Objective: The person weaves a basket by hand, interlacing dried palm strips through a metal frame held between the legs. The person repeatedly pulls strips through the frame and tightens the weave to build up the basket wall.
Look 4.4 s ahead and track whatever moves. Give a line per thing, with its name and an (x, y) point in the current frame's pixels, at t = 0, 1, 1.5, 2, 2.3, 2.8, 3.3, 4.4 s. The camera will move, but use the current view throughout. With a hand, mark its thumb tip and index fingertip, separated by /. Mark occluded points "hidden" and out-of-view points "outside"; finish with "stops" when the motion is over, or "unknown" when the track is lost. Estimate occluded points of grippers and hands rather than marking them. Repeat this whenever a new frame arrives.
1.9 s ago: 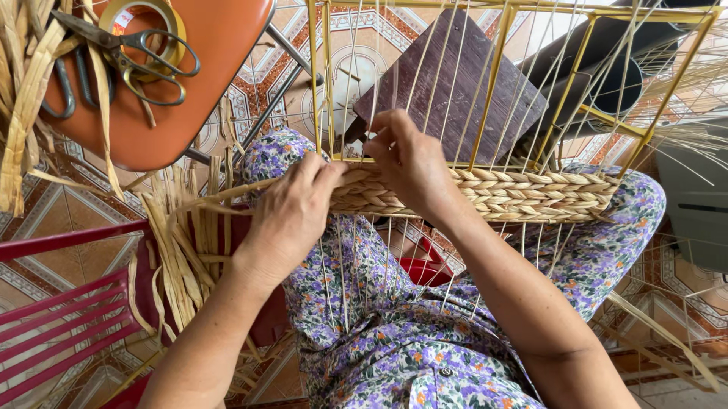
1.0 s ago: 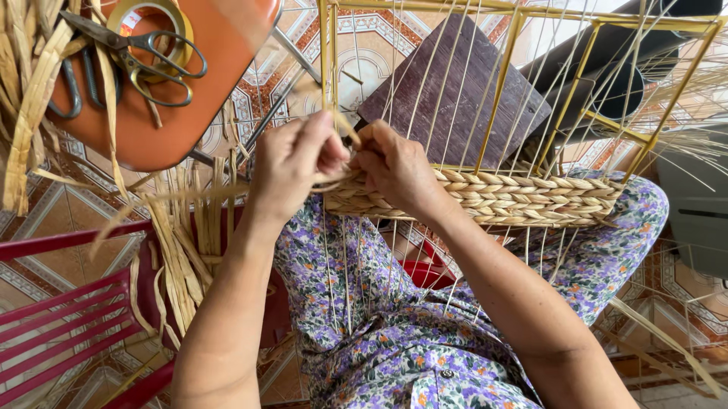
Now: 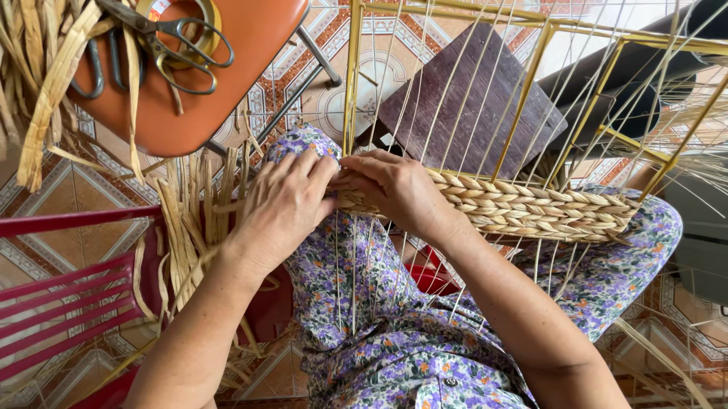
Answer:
dried palm weaving strip: (297, 175) (224, 147) (348, 61) (371, 84) (405, 78) (404, 99) (335, 132) (190, 153)
dried palm weaving strip: (227, 208) (211, 249) (319, 231) stops
left hand: (323, 192)/(325, 173) (325, 194)/(318, 177) (333, 149)/(347, 137) (333, 145)/(340, 140) (332, 142)/(336, 144) (323, 143)/(326, 138) (286, 151)/(292, 136) (315, 241)/(324, 237)
right hand: (350, 185)/(344, 160) (348, 187)/(348, 164) (358, 154)/(375, 135) (358, 165)/(350, 156) (403, 156)/(388, 143) (435, 159)/(422, 151) (435, 164)/(423, 157) (343, 165)/(361, 162)

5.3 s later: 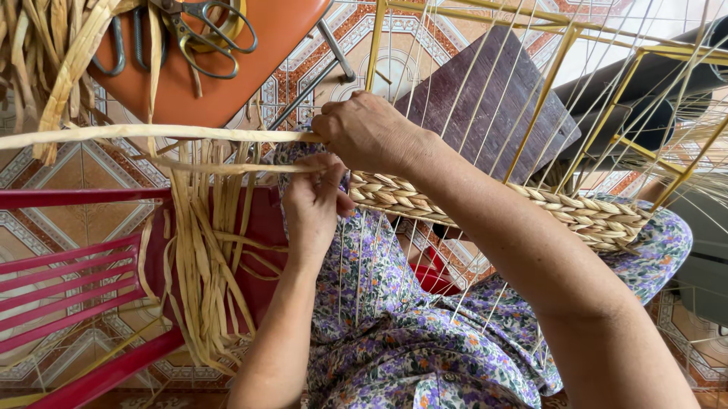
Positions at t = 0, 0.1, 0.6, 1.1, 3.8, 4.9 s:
yellow metal basket frame with woven wall: (505, 186) (504, 185) (512, 186) (487, 174) (635, 115) (635, 115)
dried palm weaving strip: (159, 132) (156, 132) (272, 260) (269, 142) (622, 57) (622, 57)
dried palm weaving strip: (233, 168) (237, 164) (293, 59) (289, 40) stops
thin pale cord: hidden hidden hidden hidden outside (648, 153)
left hand: (336, 167)/(337, 163) (341, 166)/(340, 167) (341, 152)/(348, 149) (342, 154)/(347, 156) (337, 164)/(329, 150) (425, 126)/(445, 112)
right hand: (322, 140)/(334, 135) (320, 140)/(335, 137) (349, 161)/(345, 145) (364, 135)/(362, 113) outside (633, 191)/(596, 186)

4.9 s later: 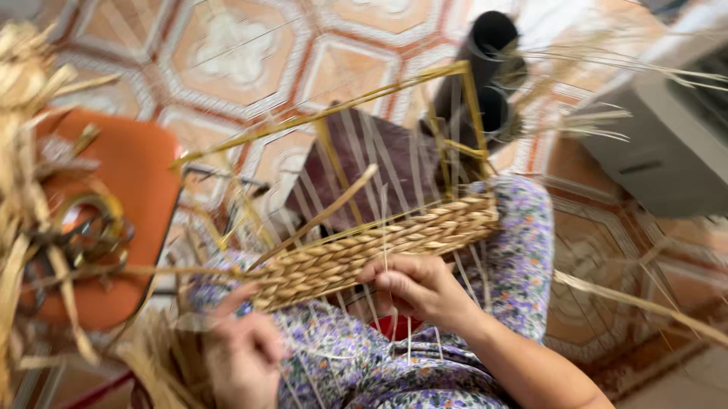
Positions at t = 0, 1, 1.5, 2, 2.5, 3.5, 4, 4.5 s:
thin pale cord: (384, 244) (307, 260) (323, 296) (326, 373) (382, 309) (547, 194) (549, 205) (302, 293)
left hand: (223, 316)/(248, 285) (308, 258)/(330, 262) (205, 267)/(235, 269) (236, 262)/(248, 297) (368, 270)/(385, 301) (378, 301)/(384, 330) (390, 300)/(404, 281) (234, 265)/(251, 254)
right hand: (384, 276)/(368, 280) (341, 295)/(350, 268) (407, 225)/(406, 232) (487, 223)/(486, 233) (479, 172)/(476, 188) (652, 145)/(636, 158) unknown

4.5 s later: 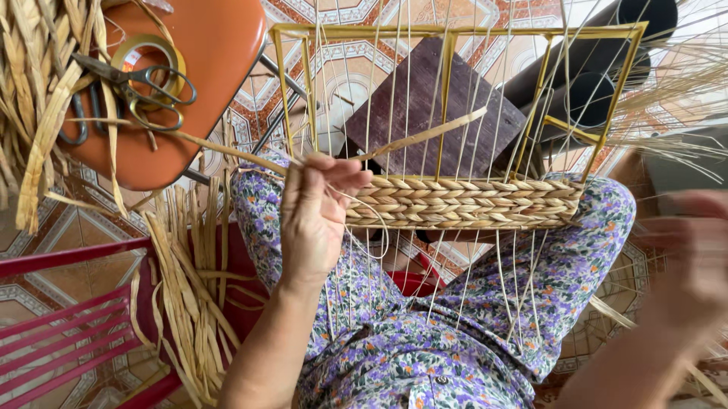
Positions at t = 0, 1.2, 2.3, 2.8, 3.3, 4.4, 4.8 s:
dried palm weaving strip: (409, 140) (409, 140) (409, 140) (409, 140) (403, 127) (351, 122) (341, 174)
dried palm weaving strip: (205, 143) (205, 143) (177, 115) (99, 198) (433, 242) hidden hidden
thin pale cord: (370, 222) hidden (217, 80) (222, 81) (293, 109) (268, 238) (268, 238)
left hand: (311, 171)/(333, 165) (312, 330)/(329, 310) (276, 164)/(283, 179) (273, 178)/(277, 184) (299, 177)/(302, 167) (303, 171)/(302, 175) (315, 176)/(322, 167)
right hand: (634, 222)/(621, 204) (262, 160)/(257, 143) (272, 165)/(266, 149) (278, 168)/(271, 151) (330, 163)/(323, 147) (321, 164)/(318, 162) (347, 180)/(360, 164)

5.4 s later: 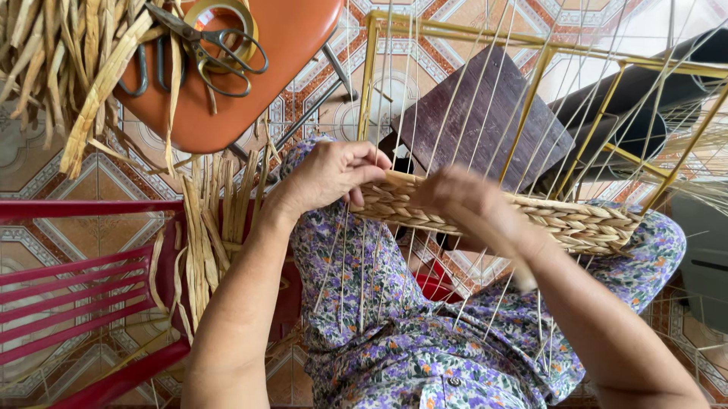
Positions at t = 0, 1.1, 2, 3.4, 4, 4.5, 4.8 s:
dried palm weaving strip: (472, 225) (454, 237) (415, 227) (415, 227) (415, 227) (466, 230) (476, 231)
long dried palm strip: hidden hidden (209, 275) (193, 260) (379, 245) (637, 291) (612, 270)
left hand: (382, 171)/(387, 171) (396, 166)/(403, 165) (216, 189)/(212, 182) (226, 245)/(215, 247) (361, 257)/(366, 251) (393, 176)/(392, 164) (402, 166)/(398, 163)
right hand: (423, 204)/(403, 195) (448, 186)/(461, 182) (545, 187)/(544, 182) (512, 211)/(508, 201) (438, 258)/(423, 228) (693, 207)/(689, 206) (669, 209)/(672, 209)

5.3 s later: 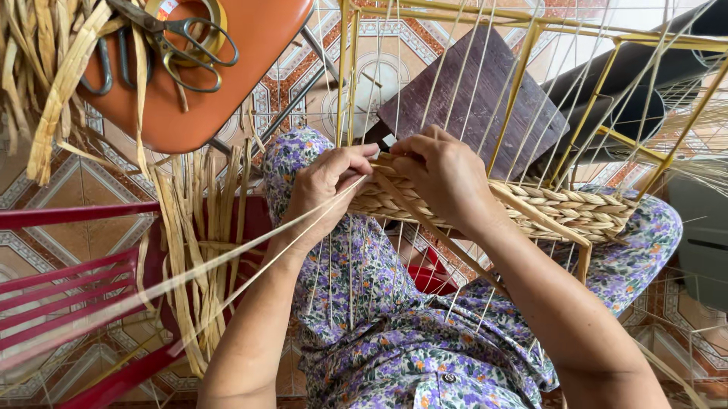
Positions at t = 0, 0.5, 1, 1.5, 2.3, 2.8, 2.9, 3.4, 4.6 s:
dried palm weaving strip: (438, 233) (438, 233) (438, 233) (436, 252) (512, 110) (443, 173) (438, 171) hidden hidden
long dried palm strip: (546, 222) (544, 219) (535, 236) (546, 241) (546, 241) (546, 241) (499, 256) (571, 237) (640, 124)
left hand: (368, 174)/(365, 166) (372, 181)/(375, 163) (367, 183)/(364, 177) (377, 155)/(376, 147) (390, 156)/(391, 159) (379, 141)/(380, 139) (385, 148)/(383, 139) (412, 164)/(407, 161) (403, 154)/(405, 154)
right hand: (400, 165)/(400, 154) (381, 167)/(394, 160) (383, 170)/(386, 162) (412, 222)/(400, 210) (429, 165)/(433, 141) (465, 183)/(483, 175) (450, 205)/(469, 190) (449, 183)/(448, 169) (529, 132)/(508, 141)

